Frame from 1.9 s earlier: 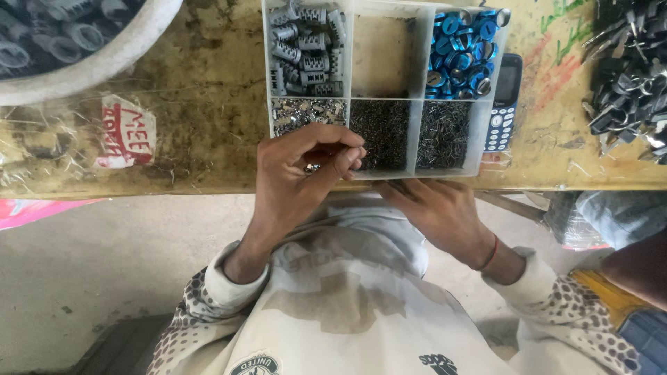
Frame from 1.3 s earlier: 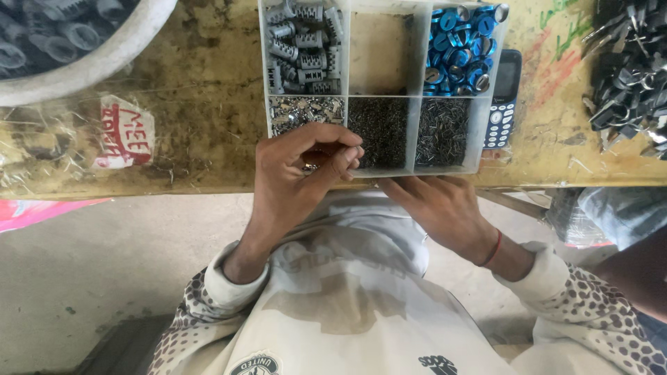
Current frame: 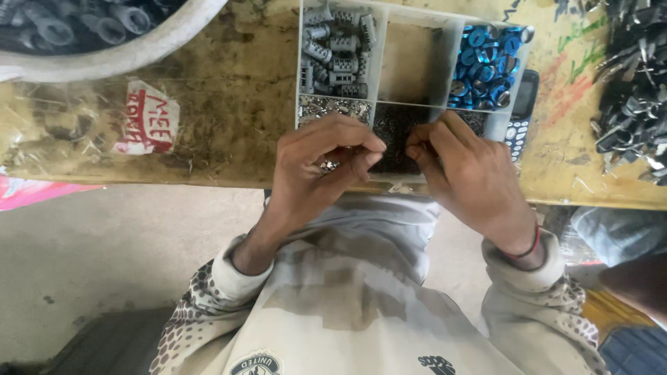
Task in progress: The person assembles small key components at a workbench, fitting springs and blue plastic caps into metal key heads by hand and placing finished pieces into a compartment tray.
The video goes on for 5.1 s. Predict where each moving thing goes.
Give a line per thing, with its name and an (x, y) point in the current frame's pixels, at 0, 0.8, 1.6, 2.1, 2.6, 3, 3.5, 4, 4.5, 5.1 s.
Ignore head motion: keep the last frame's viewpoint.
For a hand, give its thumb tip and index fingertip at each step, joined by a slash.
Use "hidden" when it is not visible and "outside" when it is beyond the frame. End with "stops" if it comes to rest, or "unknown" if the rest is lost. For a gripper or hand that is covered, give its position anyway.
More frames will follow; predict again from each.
small metal shutter plate: hidden (407, 193) (366, 168) (368, 172) (373, 179) (379, 183) (408, 190) (409, 194) (400, 192) (395, 195)
left hand: (373, 155)/(377, 142) (398, 196)/(411, 179) (359, 169)/(363, 158) (360, 173)/(364, 169) (363, 180)/(371, 174) (373, 185)/(376, 177) (397, 195)/(402, 186) (398, 194)/(407, 189) (395, 192)/(396, 187) (389, 203)/(390, 197)
right hand: (418, 151)/(424, 145) (417, 191)/(409, 186) (446, 162)/(452, 156) (451, 153)/(458, 147) (460, 160)/(470, 157) (468, 161)/(473, 156) (413, 197)/(425, 189) (409, 206)/(419, 199) (402, 194)/(412, 188) (408, 199)/(400, 194)

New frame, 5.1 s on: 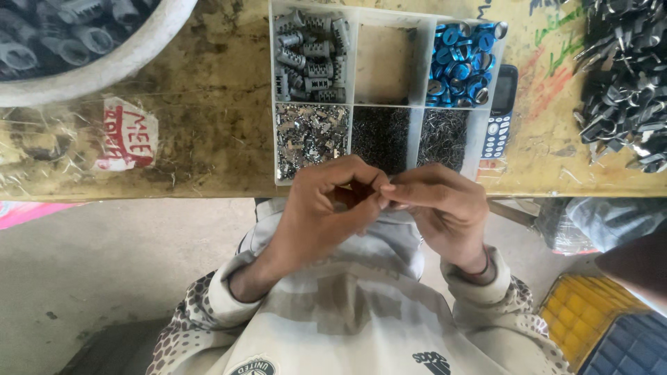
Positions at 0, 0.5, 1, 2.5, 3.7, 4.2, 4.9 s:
gray slotted lock cylinder: hidden (434, 178) (402, 192) (383, 179) (397, 184) (403, 183) hidden
left hand: (382, 199)/(383, 194) (376, 196)/(379, 193) (389, 204)/(387, 198) (373, 184)/(376, 172) (384, 195)/(388, 185) (391, 207)/(394, 195) (400, 190)/(400, 166)
right hand: (402, 195)/(393, 190) (418, 192)/(446, 121) (408, 194)/(403, 170) (399, 190)/(397, 179) (428, 189)/(413, 176) (422, 182)/(428, 173) (465, 156)/(460, 134)

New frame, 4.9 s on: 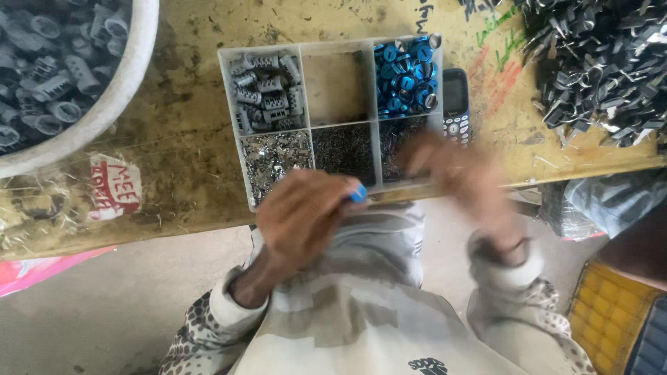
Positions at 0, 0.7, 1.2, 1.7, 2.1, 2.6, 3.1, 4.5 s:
blue lock cap: (357, 193) (341, 177) (387, 212) hidden hidden hidden hidden hidden
bunch of black-headed keys: hidden (650, 95) (404, 209) (457, 213) (505, 76) stops
left hand: (363, 204)/(355, 182) (346, 188)/(336, 166) (372, 223)/(381, 198) (408, 227)/(398, 167) (319, 172)/(319, 149) (288, 173)/(280, 176) (294, 178)/(287, 177) (346, 189)/(346, 170)
right hand: (428, 161)/(418, 142) (661, 76)/(644, 77) (413, 210)/(408, 175) (497, 196)/(487, 168) (630, 137)/(643, 94) (357, 174)/(351, 151) (352, 168)/(353, 161) (363, 178)/(370, 172)

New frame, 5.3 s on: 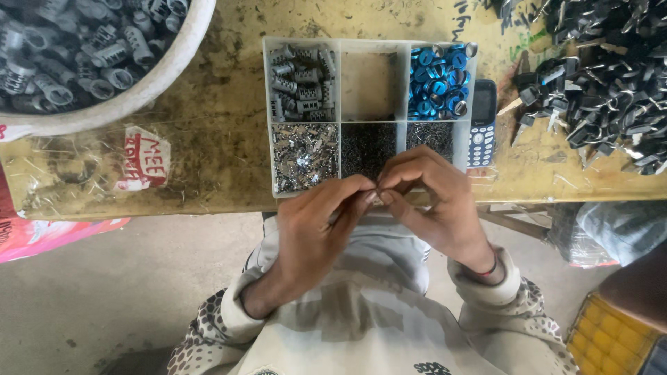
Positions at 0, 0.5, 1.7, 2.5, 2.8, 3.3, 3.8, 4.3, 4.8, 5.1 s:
small metal shutter plate: (376, 191) (370, 189) (378, 185) (372, 195) (360, 198) (341, 204) (348, 209) hidden hidden hidden
left hand: (367, 195)/(368, 181) (361, 188)/(370, 186) (367, 187)/(374, 178) (365, 196)/(367, 193) (353, 206)/(356, 200) (334, 207)/(337, 203) (343, 211)/(345, 209) (342, 205)/(346, 200) (358, 199)/(355, 200) (366, 185)/(365, 180)
right hand: (391, 196)/(397, 178) (427, 170)/(426, 160) (388, 191)/(399, 180) (383, 195)/(387, 184) (382, 204)/(369, 197) (307, 95)/(302, 83) (296, 86)/(297, 65) (376, 199)/(363, 166) (391, 191)/(372, 179) (386, 192)/(374, 172)

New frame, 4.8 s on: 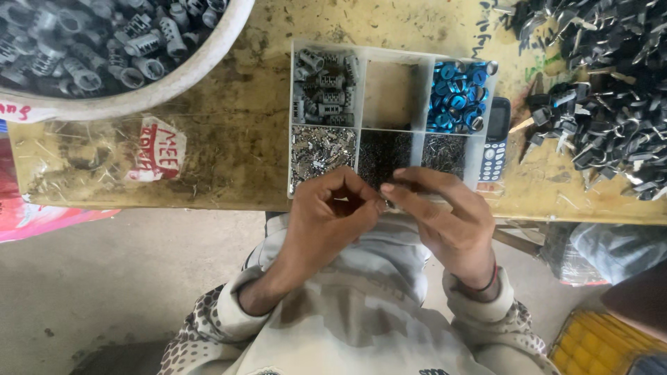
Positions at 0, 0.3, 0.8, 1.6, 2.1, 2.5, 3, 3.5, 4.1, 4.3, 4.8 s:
bunch of black-headed keys: (545, 115) (545, 115) (545, 115) (545, 115) (545, 115) (545, 115) (620, 123) hidden hidden hidden (448, 229)
gray slotted lock cylinder: (390, 200) (384, 191) (386, 194) (398, 192) (393, 210) (385, 200) (374, 187) hidden hidden hidden hidden
blue lock cap: hidden hidden hidden (428, 189) (396, 210) (405, 219) (388, 189) (402, 211) (403, 229) (405, 231) (411, 236)
left hand: (373, 205)/(371, 206) (383, 192)/(382, 187) (378, 202)/(384, 192) (385, 213)/(394, 197) (385, 224)/(401, 197) (408, 222)/(417, 203) (382, 200)/(393, 177) (387, 217)/(405, 195) (396, 237)/(412, 220) (397, 247)/(416, 228) (402, 244)/(418, 224)
right hand: (406, 200)/(391, 186) (401, 200)/(393, 179) (464, 105)/(482, 98) (438, 200)/(435, 179) (410, 212)/(411, 192) (441, 206)/(441, 188) outside (431, 220)/(443, 196) (444, 252)/(438, 241) (417, 265)/(410, 243) (446, 232)/(446, 215)

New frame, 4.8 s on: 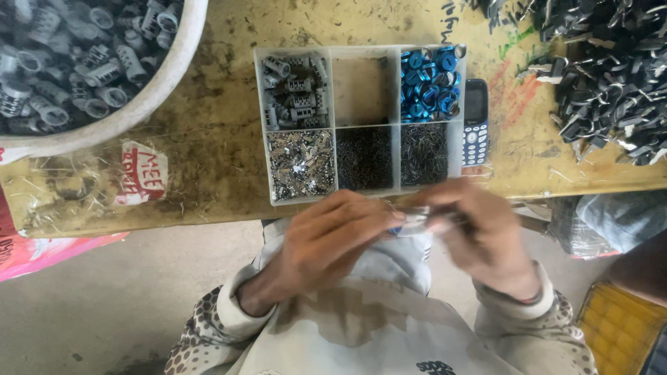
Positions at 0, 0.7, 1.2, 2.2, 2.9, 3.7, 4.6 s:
bunch of black-headed keys: (432, 217) (410, 214) (525, 133) stops
blue lock cap: (396, 228) (461, 163) (513, 111) stops
small metal shutter plate: hidden hidden hidden (306, 172) (362, 182) (377, 193) (372, 195)
left hand: (388, 237)/(397, 216) (405, 233)/(404, 185) (311, 177)/(304, 173) (304, 178)/(299, 168) (354, 192)/(358, 172) (366, 199)/(369, 180) (363, 200)/(367, 192)
right hand: (430, 221)/(429, 203) (406, 218)/(414, 182) (627, 110)/(609, 91) (382, 157)/(380, 147) (388, 174)/(377, 175) (386, 192)/(378, 186) (428, 165)/(430, 158)

